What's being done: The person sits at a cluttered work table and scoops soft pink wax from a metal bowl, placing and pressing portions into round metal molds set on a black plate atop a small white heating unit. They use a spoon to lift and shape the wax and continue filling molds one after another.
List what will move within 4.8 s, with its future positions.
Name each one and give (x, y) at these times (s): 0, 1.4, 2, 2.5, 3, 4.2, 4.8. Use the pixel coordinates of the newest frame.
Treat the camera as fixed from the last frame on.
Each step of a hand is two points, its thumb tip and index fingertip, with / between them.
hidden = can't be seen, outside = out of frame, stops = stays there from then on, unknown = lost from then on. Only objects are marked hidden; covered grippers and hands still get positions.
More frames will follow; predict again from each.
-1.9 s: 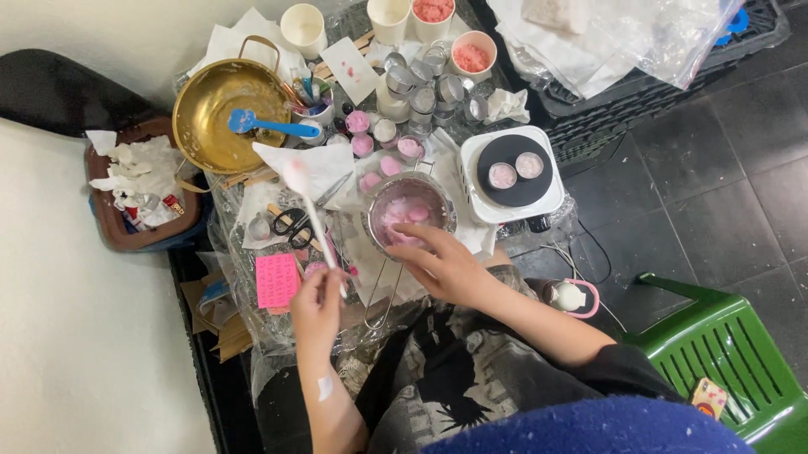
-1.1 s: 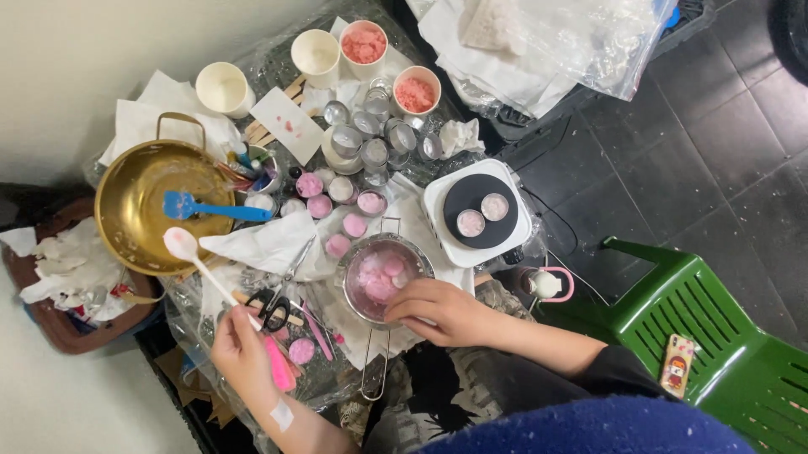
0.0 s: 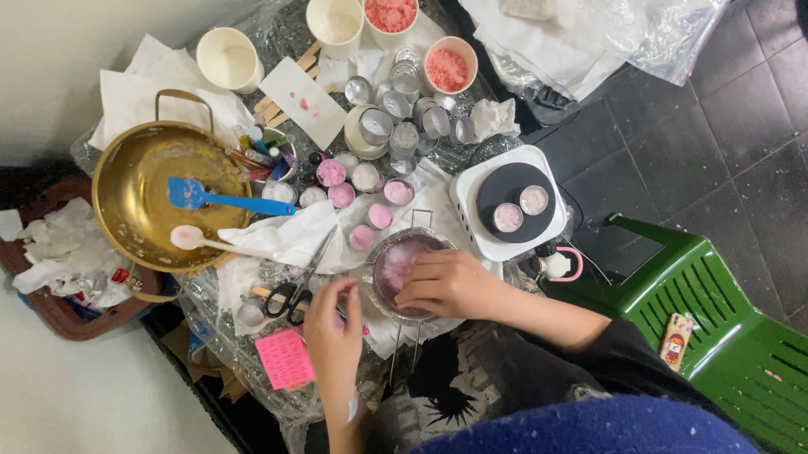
small metal tweezers: hidden hidden hidden (290, 348) (428, 307) (522, 225) (523, 235)
left hand: (360, 292)/(358, 284) (313, 320)/(306, 315) (298, 312)/(287, 317) (303, 352)/(291, 350) (414, 306)/(407, 303) (355, 307)/(348, 300) (356, 308)/(348, 301)
right hand: (406, 308)/(404, 299) (446, 268)/(425, 257) (429, 264)/(407, 253) (457, 255)/(437, 247) (451, 311)/(444, 304) (524, 232)/(529, 223) (528, 236)/(530, 236)

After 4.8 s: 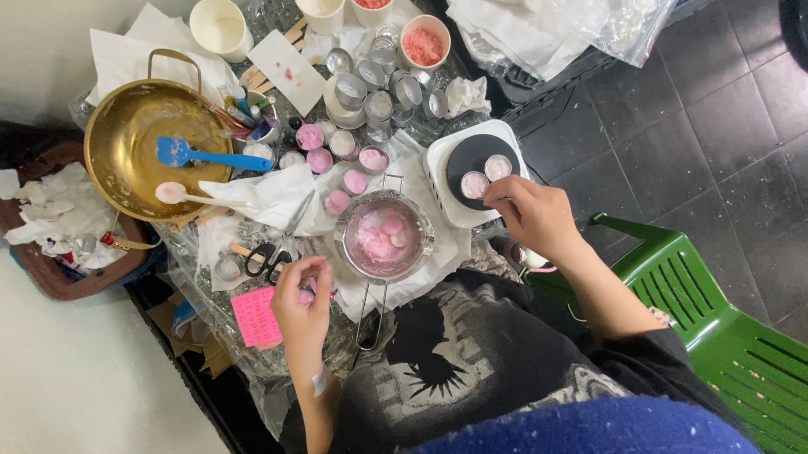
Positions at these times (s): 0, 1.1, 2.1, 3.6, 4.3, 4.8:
small metal tweezers: (487, 199) (409, 228) (407, 224) (409, 216) (405, 219) (405, 221)
round metal tealight mold: (475, 184) (386, 230) (385, 230) (388, 220) (385, 226) (384, 228)
left hand: (327, 267)/(321, 261) (390, 291)/(378, 284) (372, 287)/(357, 288) (368, 286)/(358, 277) stops
right hand: (492, 201)/(494, 199) (424, 224)/(424, 225) (422, 219)/(416, 222) (426, 213)/(419, 217) (422, 219)/(416, 220) (421, 219)/(414, 228)

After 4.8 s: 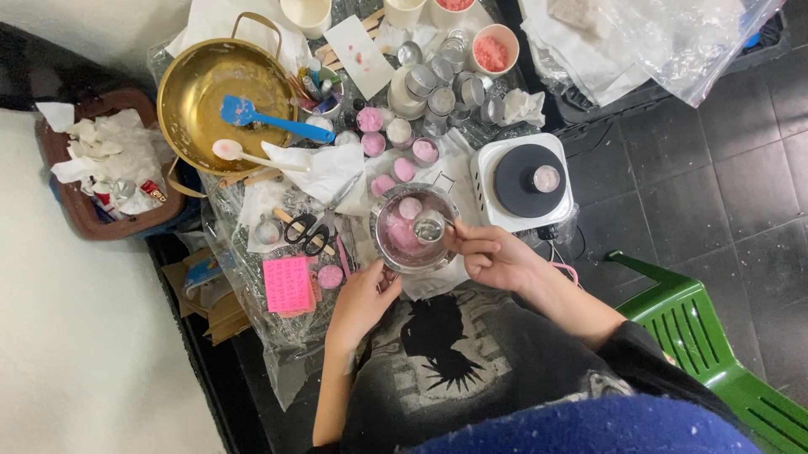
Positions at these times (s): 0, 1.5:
small metal tweezers: (449, 224) (456, 87)
round metal tealight mold: (429, 228) (438, 105)
right hand: (465, 226)/(458, 232) (463, 85)/(474, 70)

